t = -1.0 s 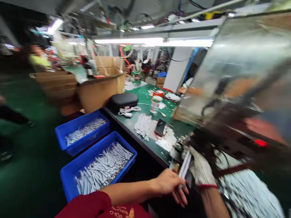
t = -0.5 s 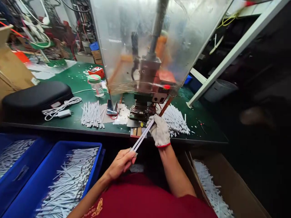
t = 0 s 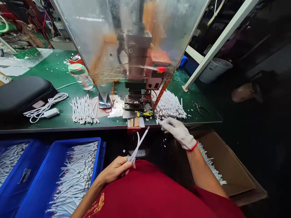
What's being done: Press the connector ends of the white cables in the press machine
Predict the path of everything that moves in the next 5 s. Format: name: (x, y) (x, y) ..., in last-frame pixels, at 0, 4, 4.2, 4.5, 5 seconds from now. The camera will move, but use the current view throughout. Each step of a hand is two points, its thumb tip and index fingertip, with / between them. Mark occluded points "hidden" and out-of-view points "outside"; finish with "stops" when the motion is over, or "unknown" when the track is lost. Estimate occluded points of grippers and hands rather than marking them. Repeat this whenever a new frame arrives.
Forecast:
pair of flat white cables: hidden (181, 70) (181, 78) (172, 86) (171, 85)
right hand: (161, 127)/(161, 127) (183, 63)/(185, 66) (181, 71)/(184, 74) (167, 91)/(170, 93) (169, 91)/(173, 92)

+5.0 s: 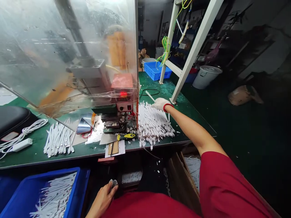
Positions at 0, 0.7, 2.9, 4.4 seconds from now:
pair of flat white cables: (153, 100) hidden (112, 152) (106, 143)
left hand: (115, 184)/(114, 191) (116, 185)/(113, 194) (106, 186)/(116, 184) (106, 162)/(113, 169)
right hand: (152, 107)/(157, 107) (153, 115)/(156, 117) (103, 166)/(110, 168) (103, 143)/(106, 146)

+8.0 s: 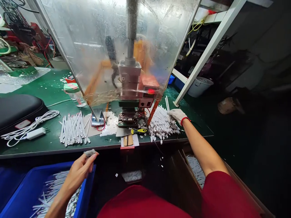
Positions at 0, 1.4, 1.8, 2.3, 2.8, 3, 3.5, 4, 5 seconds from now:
pair of flat white cables: (169, 109) (133, 135) (126, 135) (125, 134) (126, 136) (126, 137) (127, 138) (126, 135) (88, 160)
left hand: (100, 155)/(101, 155) (135, 157)/(137, 161) (129, 152)/(132, 156) (129, 150)/(132, 158) (129, 146)/(134, 154) (130, 146)/(134, 156) (128, 144)/(135, 154) (130, 147)/(134, 155) (83, 180)/(88, 185)
right hand: (167, 113)/(168, 115) (132, 141)/(133, 147) (124, 136)/(126, 140) (124, 136)/(125, 139) (124, 130)/(124, 132) (124, 123)/(123, 125) (124, 124)/(123, 126) (122, 122)/(122, 124) (151, 145)/(150, 144)

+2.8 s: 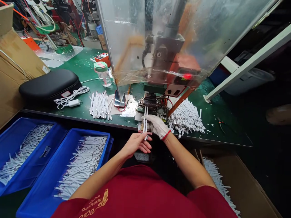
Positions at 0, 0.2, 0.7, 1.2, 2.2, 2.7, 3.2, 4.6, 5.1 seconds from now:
pair of flat white cables: (145, 121) (145, 123) (146, 123) (146, 121) (110, 134) hidden hidden hidden hidden
pair of flat white cables: hidden hidden hidden hidden hidden hidden (205, 99) (147, 122) (146, 120)
left hand: (148, 131)/(151, 140) (149, 132)/(150, 142) (148, 130)/(151, 140) (149, 133)/(151, 141) (107, 148)/(110, 153) unknown
right hand: (144, 116)/(144, 117) (144, 109)/(143, 110) (144, 109)/(143, 111) (144, 107)/(143, 109) (171, 136)/(169, 135) (189, 109)/(192, 112) (197, 105)/(199, 108) (145, 120)/(146, 125) (144, 118)/(143, 123)

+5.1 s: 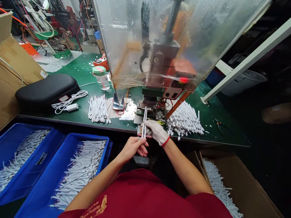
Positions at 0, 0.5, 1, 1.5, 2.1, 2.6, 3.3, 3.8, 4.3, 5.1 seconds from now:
pair of flat white cables: (145, 123) (144, 124) (144, 126) (145, 126) (148, 133) (141, 154) (147, 157) (97, 116) hidden hidden
pair of flat white cables: hidden hidden hidden hidden hidden hidden hidden hidden (201, 106) (163, 129)
left hand: (147, 138)/(148, 146) (147, 137)/(149, 145) (147, 135)/(151, 145) (147, 135)/(151, 145) (144, 146)/(143, 155) (131, 174)/(131, 183) (138, 176)/(136, 184) (101, 127)/(100, 129) unknown
right hand: (143, 122)/(142, 126) (143, 121)/(143, 125) (144, 111)/(142, 113) (144, 111)/(143, 114) (156, 112)/(154, 115) unknown

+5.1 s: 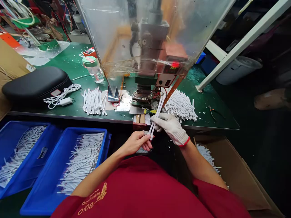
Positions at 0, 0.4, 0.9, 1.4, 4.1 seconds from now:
pair of flat white cables: (156, 116) (151, 115) (147, 116) (139, 112) (109, 137)
left hand: (152, 135)/(153, 139) (148, 135)/(150, 138) (147, 135)/(148, 139) (142, 127)/(144, 133) (103, 152)/(105, 162)
right hand: (153, 118)/(153, 123) (148, 117)/(148, 123) (144, 116)/(146, 122) (137, 109)/(137, 113) (173, 113)/(175, 118)

